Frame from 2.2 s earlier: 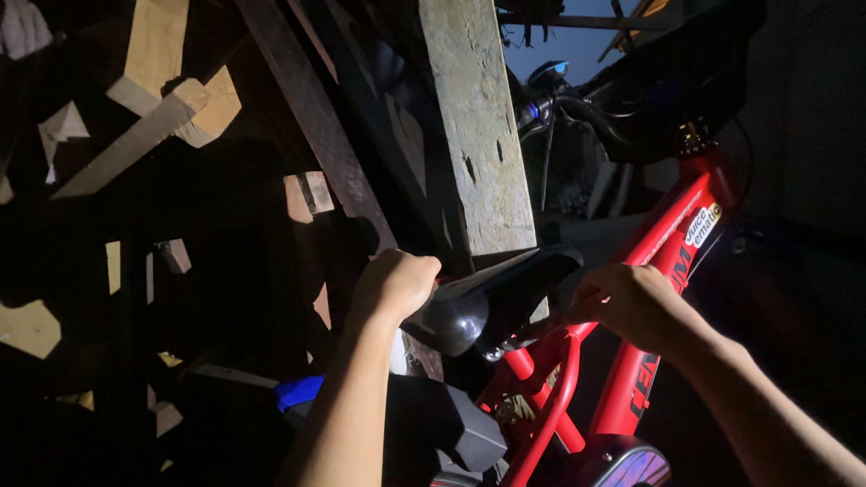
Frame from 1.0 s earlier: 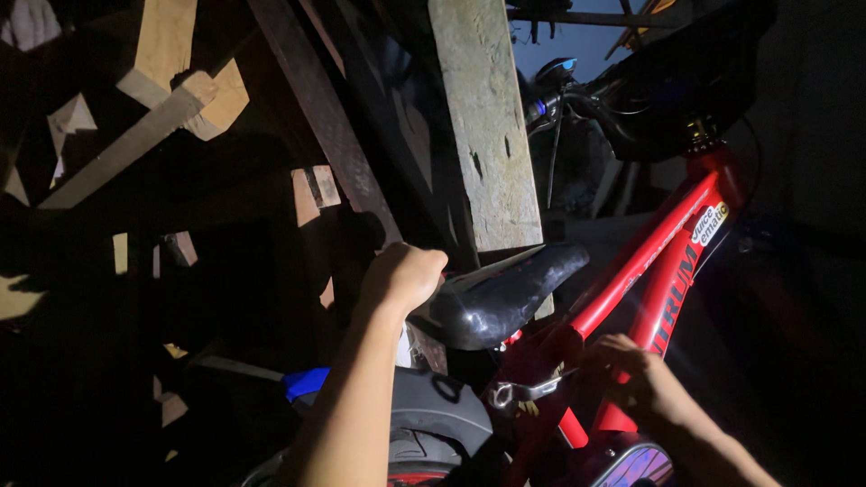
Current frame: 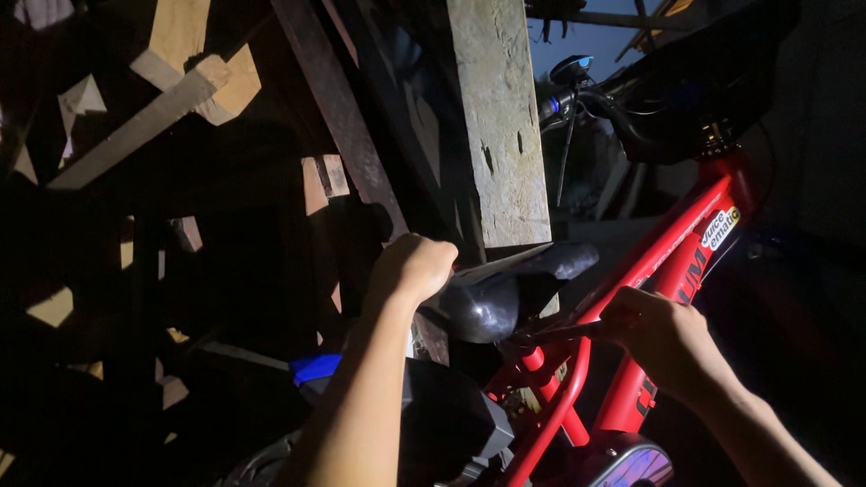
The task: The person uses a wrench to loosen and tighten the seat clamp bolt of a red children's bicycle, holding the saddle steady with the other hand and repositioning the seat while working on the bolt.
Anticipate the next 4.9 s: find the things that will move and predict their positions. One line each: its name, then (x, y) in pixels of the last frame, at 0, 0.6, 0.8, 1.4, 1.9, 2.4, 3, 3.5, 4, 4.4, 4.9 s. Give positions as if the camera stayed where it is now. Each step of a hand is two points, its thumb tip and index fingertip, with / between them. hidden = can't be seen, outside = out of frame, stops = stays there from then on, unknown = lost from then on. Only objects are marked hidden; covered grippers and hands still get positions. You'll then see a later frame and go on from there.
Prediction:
silver ring wrench: (585, 330) (580, 316) (569, 311) (585, 309) (577, 335) (582, 359) (585, 355) (579, 319) (576, 324) (578, 314) (568, 330)
right hand: (593, 328)/(608, 319) (598, 311)/(603, 299) (591, 300)/(593, 287) (582, 316)/(589, 302) (595, 345)/(585, 333) (594, 366)/(593, 358) (601, 372)/(594, 354) (584, 324)/(581, 307) (579, 327)/(578, 309) (577, 323)/(575, 313) (583, 348)/(574, 325)

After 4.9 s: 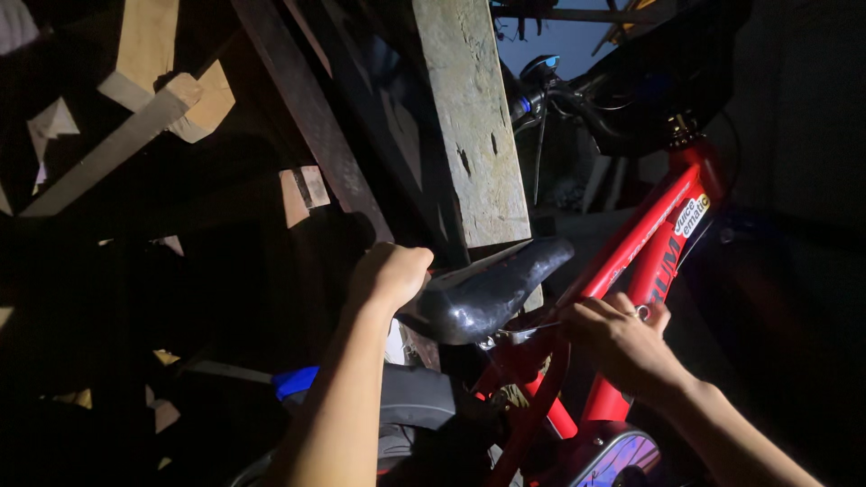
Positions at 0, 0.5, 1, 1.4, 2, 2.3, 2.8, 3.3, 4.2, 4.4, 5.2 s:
silver ring wrench: (555, 323) (555, 336) (560, 335) (563, 347) (562, 364) (617, 303) (588, 327) (593, 329) (621, 314) (622, 310) (616, 316)
black bicycle saddle: (478, 291) (481, 293) (484, 294) (483, 293) (482, 296) (485, 295) (486, 308) (477, 310) (535, 294) (531, 283) (509, 293)
left hand: (422, 258)/(423, 278) (424, 257)/(419, 270) (426, 260)/(419, 273) (425, 262)/(423, 277) (425, 263)/(421, 277) (424, 260)/(419, 273) (426, 273)/(424, 290) (419, 257)/(408, 270) (548, 213)/(486, 233) (596, 284)/(534, 254) (587, 278)/(547, 246)
right hand: (570, 339)/(560, 318) (582, 349)/(563, 325) (577, 346)/(575, 323) (578, 364)/(572, 337) (583, 368)/(582, 358) (613, 333)/(612, 347) (555, 345)/(575, 357) (548, 339)/(562, 354) (577, 326)/(584, 346) (576, 324)/(584, 341) (571, 330)/(581, 345)

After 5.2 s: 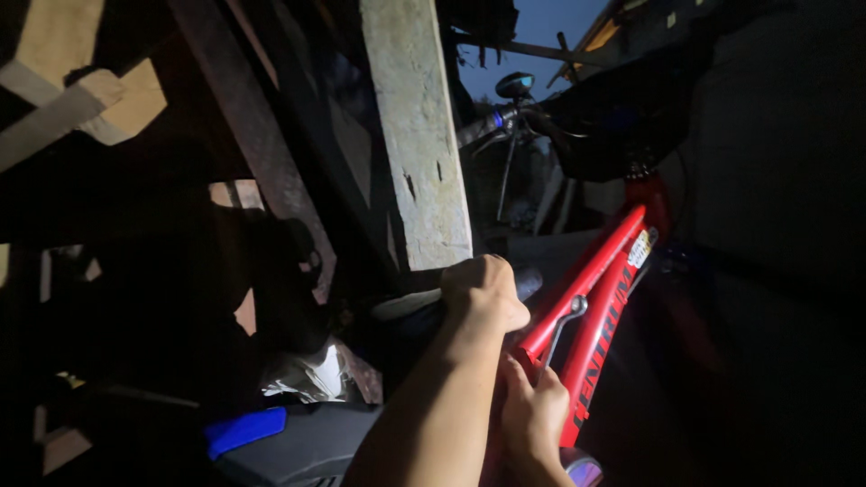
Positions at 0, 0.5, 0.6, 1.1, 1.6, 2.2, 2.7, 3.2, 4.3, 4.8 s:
silver ring wrench: (552, 346) (546, 348) (540, 348) (556, 373) (536, 370) (524, 350) (510, 340) (517, 343) (517, 358) (504, 387)
left hand: (528, 309)/(494, 273) (453, 251)/(414, 274) (437, 274)/(404, 284) (405, 291)/(392, 289) (408, 291)/(391, 288) (407, 289)/(390, 284) (409, 287)/(392, 285) (410, 288)/(395, 286) (407, 292)/(395, 289) (404, 291)/(388, 287)
right hand: (510, 358)/(519, 372) (508, 358)/(509, 371) (505, 361)/(507, 372) (577, 401)/(558, 380) (551, 379)/(529, 364) (530, 353)/(522, 343) (521, 336)/(512, 327) (523, 343)/(518, 336) (523, 361)/(519, 353) (513, 397)/(517, 385)

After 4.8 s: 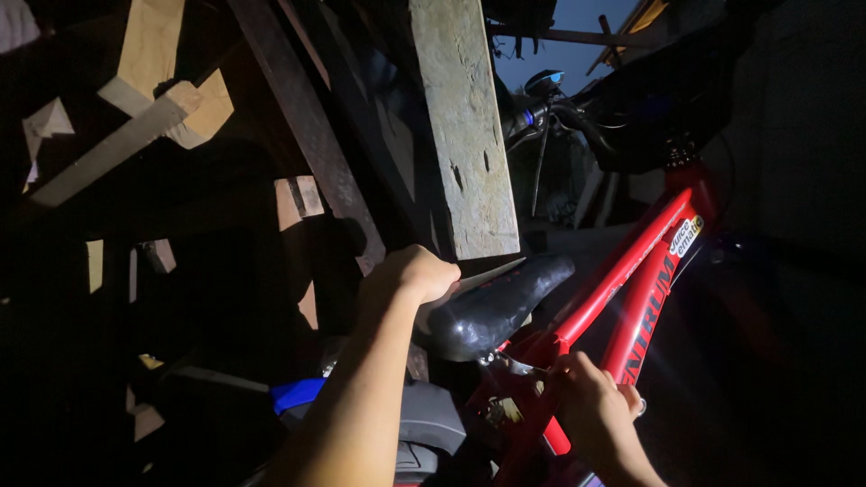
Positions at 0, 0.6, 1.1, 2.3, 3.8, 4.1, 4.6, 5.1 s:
silver ring wrench: (547, 375) (565, 322) (547, 314) (548, 324) (550, 317) (541, 315) (550, 319) (550, 325)
right hand: (556, 384)/(559, 372) (564, 334)/(552, 321) (532, 331)/(533, 313) (543, 328)/(550, 320) (563, 328)/(557, 308) (536, 326)/(539, 314) (554, 328)/(547, 314) (544, 334)/(550, 321)

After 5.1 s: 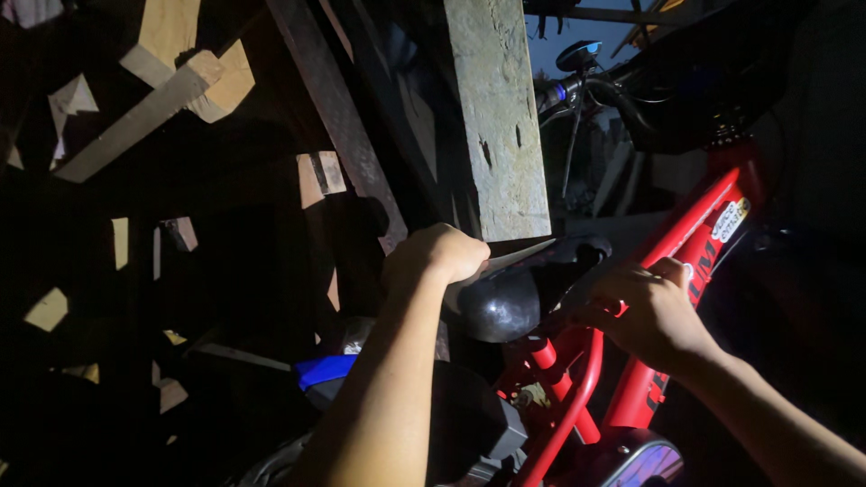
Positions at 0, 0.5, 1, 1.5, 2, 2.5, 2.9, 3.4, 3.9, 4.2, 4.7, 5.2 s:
silver ring wrench: (585, 311) (588, 314) (588, 309) (587, 313) (583, 314) (594, 319) (665, 313) (580, 388) (504, 387) (499, 385) (562, 415) (610, 196)
black bicycle saddle: (518, 288) (519, 286) (524, 282) (524, 281) (523, 284) (515, 295) (518, 294) (508, 295) stops
left hand: (476, 261)/(458, 259) (472, 258)/(454, 256) (472, 252)/(457, 247) (470, 251)/(457, 249) (473, 254)/(458, 246) (473, 263)/(455, 260) (474, 258)/(455, 256) (472, 262)/(462, 268) (471, 264)/(458, 274) (471, 266)/(464, 276) (466, 261)/(452, 266) (446, 273)/(439, 287)
right hand: (578, 320)/(584, 307) (579, 322)/(596, 312) (591, 314)/(604, 298) (588, 313)/(598, 296) (584, 319)/(597, 304) (582, 340)/(590, 325) (670, 313)/(659, 314) (561, 400)/(568, 376) (516, 370)/(519, 356) (505, 375)/(515, 354) (565, 360)/(548, 361) (591, 198)/(579, 236)

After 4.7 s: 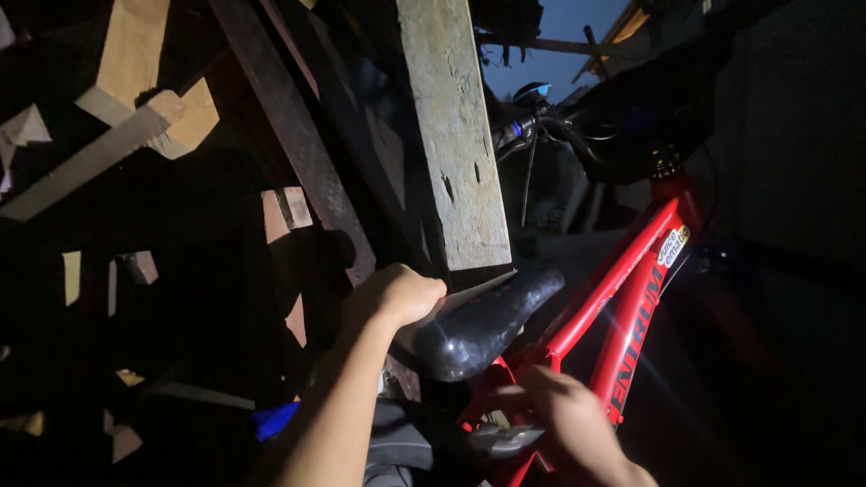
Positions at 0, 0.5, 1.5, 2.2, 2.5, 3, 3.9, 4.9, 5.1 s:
silver ring wrench: (528, 436) (566, 227) (542, 261) (540, 256) (611, 303) (630, 297) (630, 309) (638, 314) (645, 315)
black bicycle saddle: (474, 325) (472, 330) (473, 346) (473, 339) (479, 344) (494, 372) (488, 383) (485, 392) (510, 402)
left hand: (434, 294)/(422, 297) (416, 305)/(411, 317) (420, 302)/(406, 318) (423, 291)/(404, 320) (465, 275)/(431, 312) (579, 324)/(530, 307) (595, 283)/(556, 284) (532, 298)/(522, 300) (450, 312)/(450, 321)
right hand: (529, 383)/(514, 384) (548, 230)/(540, 263) (540, 309)/(522, 294) (529, 266)/(532, 288) (597, 293)/(610, 305) (586, 304)/(630, 317) (585, 313)/(623, 324) (596, 317)/(623, 325) (596, 319)/(634, 329)

